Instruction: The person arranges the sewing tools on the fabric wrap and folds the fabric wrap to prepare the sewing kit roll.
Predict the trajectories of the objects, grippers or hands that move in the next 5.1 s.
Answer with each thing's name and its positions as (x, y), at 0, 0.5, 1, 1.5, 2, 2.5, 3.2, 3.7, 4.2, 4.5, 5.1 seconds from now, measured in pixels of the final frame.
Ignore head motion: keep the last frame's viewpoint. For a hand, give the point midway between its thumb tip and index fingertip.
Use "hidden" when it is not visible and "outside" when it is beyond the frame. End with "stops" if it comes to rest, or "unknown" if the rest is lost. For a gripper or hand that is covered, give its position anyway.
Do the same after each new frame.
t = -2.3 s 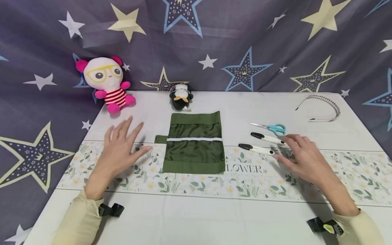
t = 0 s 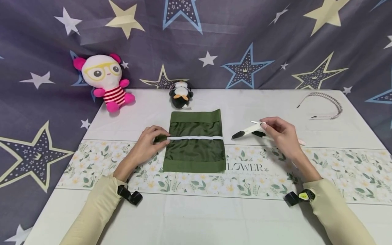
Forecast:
white thread snips with black cap: (247, 131) (235, 124) (218, 122) (208, 122) (206, 123) (203, 123) (200, 123) (198, 124) (196, 128) (195, 131) (193, 138)
right hand: (257, 123) (243, 116) (224, 112) (214, 110) (210, 109) (205, 110) (201, 110) (198, 111) (195, 114) (193, 117) (191, 123)

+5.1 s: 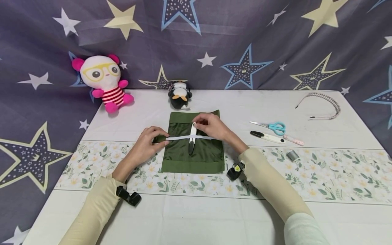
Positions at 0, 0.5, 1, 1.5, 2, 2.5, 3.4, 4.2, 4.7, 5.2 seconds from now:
right hand: (190, 124) (189, 127) (189, 130) (189, 130) (199, 124) (226, 123) (270, 130) (278, 139) stops

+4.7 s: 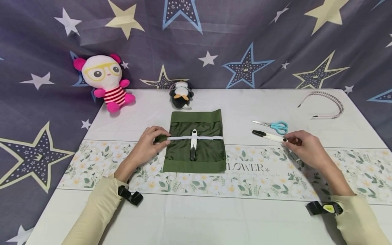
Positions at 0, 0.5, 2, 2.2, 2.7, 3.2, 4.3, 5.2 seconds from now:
white thread snips with black cap: (269, 136) (269, 136) (262, 126) (256, 124) (240, 119) (220, 117) (193, 121) (188, 122)
left hand: (167, 139) (167, 139) (167, 139) (168, 139) (168, 138) (171, 138) (178, 138) (178, 138)
right hand: (279, 141) (278, 140) (272, 121) (267, 118) (248, 112) (227, 108) (194, 107) (187, 110)

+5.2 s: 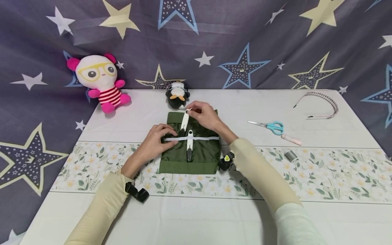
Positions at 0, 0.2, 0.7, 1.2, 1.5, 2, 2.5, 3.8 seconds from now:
white thread snips with black cap: (184, 123) (183, 125) (183, 130) (182, 135) (182, 138) (181, 142) (181, 145) (180, 146)
right hand: (183, 111) (182, 113) (180, 117) (179, 121) (178, 125) (178, 128) (178, 131) (177, 133)

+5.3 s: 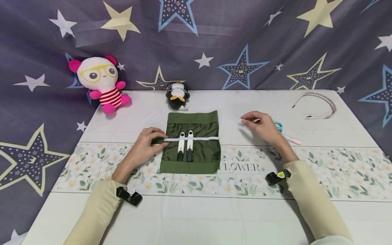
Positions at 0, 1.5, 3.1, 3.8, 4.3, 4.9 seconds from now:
small scissors with blue handles: (277, 126) (267, 126) (269, 122) (269, 118) (259, 116) (245, 115)
right hand: (238, 119) (275, 125) (276, 119) (276, 112) (268, 110) (252, 108)

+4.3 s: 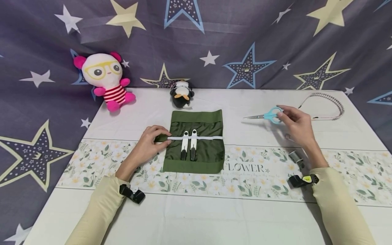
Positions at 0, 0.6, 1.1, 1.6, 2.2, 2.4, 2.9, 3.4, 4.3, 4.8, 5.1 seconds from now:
small scissors with blue handles: (266, 116) (252, 116) (239, 117) (227, 121) (220, 121) (219, 121) (219, 121) (219, 122) (212, 126) (209, 128) (207, 129)
right hand: (274, 110) (257, 108) (245, 108) (231, 110) (223, 110) (221, 109) (220, 109) (221, 110) (210, 113) (205, 114) (203, 116)

